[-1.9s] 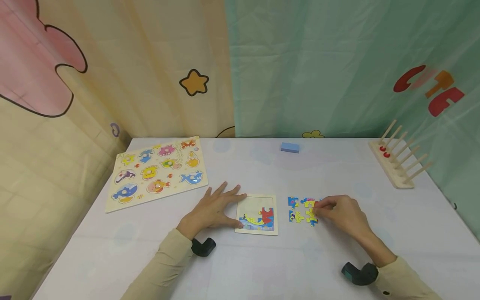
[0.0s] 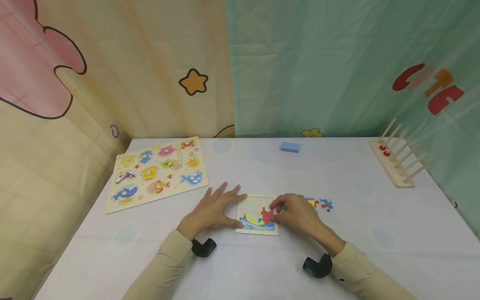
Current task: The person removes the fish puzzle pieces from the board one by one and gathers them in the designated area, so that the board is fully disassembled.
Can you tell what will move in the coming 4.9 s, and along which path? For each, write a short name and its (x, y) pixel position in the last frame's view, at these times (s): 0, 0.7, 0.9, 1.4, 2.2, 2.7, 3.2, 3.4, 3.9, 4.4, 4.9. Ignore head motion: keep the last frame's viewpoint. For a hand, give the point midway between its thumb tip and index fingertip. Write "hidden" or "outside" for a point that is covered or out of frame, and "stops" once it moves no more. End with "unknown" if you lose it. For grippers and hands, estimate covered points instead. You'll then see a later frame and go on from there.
red jigsaw piece: (267, 214) (267, 214) (267, 214) (267, 214) (267, 214) (267, 214) (271, 214) (280, 214) (308, 214) (326, 216) (328, 216)
right hand: (271, 215) (271, 215) (270, 215) (267, 219) (266, 218) (268, 215) (274, 214) (282, 215) (309, 214) (327, 216) (331, 217)

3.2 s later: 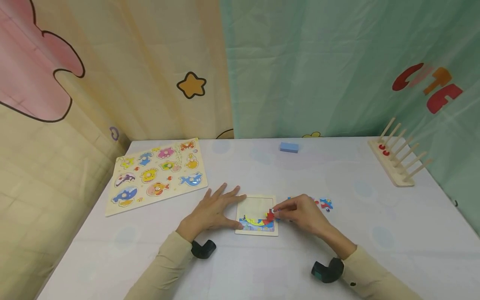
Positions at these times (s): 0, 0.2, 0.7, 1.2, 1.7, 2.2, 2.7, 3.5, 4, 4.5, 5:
red jigsaw piece: (270, 215) (280, 215) (308, 215) (325, 216) stops
right hand: (274, 215) (281, 215) (308, 214) (327, 216) (331, 217) (328, 218) (328, 218) (326, 207) (288, 211) (249, 220) (248, 223)

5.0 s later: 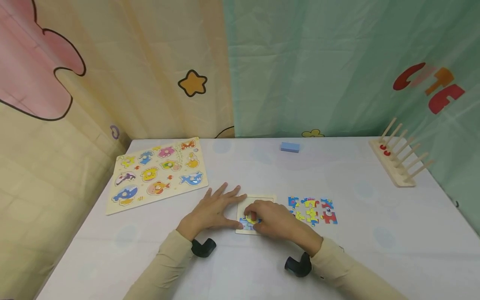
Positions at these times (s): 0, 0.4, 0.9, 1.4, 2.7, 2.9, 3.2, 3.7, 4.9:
blue corner jigsaw piece: (245, 223) (245, 223) (245, 223) (243, 221) (285, 231) (290, 233) (295, 235) stops
right hand: (249, 223) (249, 222) (244, 222) (243, 222) (285, 228) (289, 230) (295, 231) stops

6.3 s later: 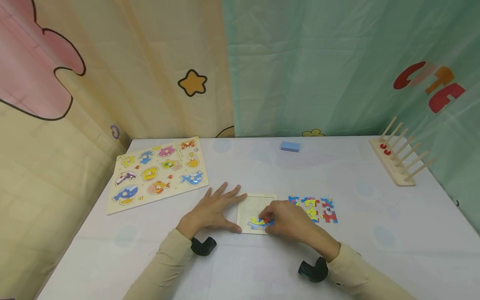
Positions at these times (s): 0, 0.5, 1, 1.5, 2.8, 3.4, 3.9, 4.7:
yellow and blue edge jigsaw piece: (257, 224) (257, 224) (256, 224) (254, 225) (309, 231) (313, 233) (313, 233) hidden
right hand: (262, 226) (263, 227) (260, 227) (258, 225) (315, 230) (317, 233) (318, 233) (272, 217)

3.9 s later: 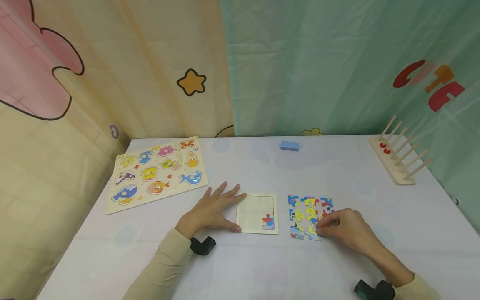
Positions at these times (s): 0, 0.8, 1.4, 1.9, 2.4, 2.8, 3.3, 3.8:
red and blue corner jigsaw piece: (268, 222) (268, 222) (268, 222) (268, 223) (268, 223) (286, 226) (322, 233) (335, 233)
right hand: (318, 232) (272, 216) (268, 218) (268, 219) (269, 221) (285, 221) (321, 227) (333, 228)

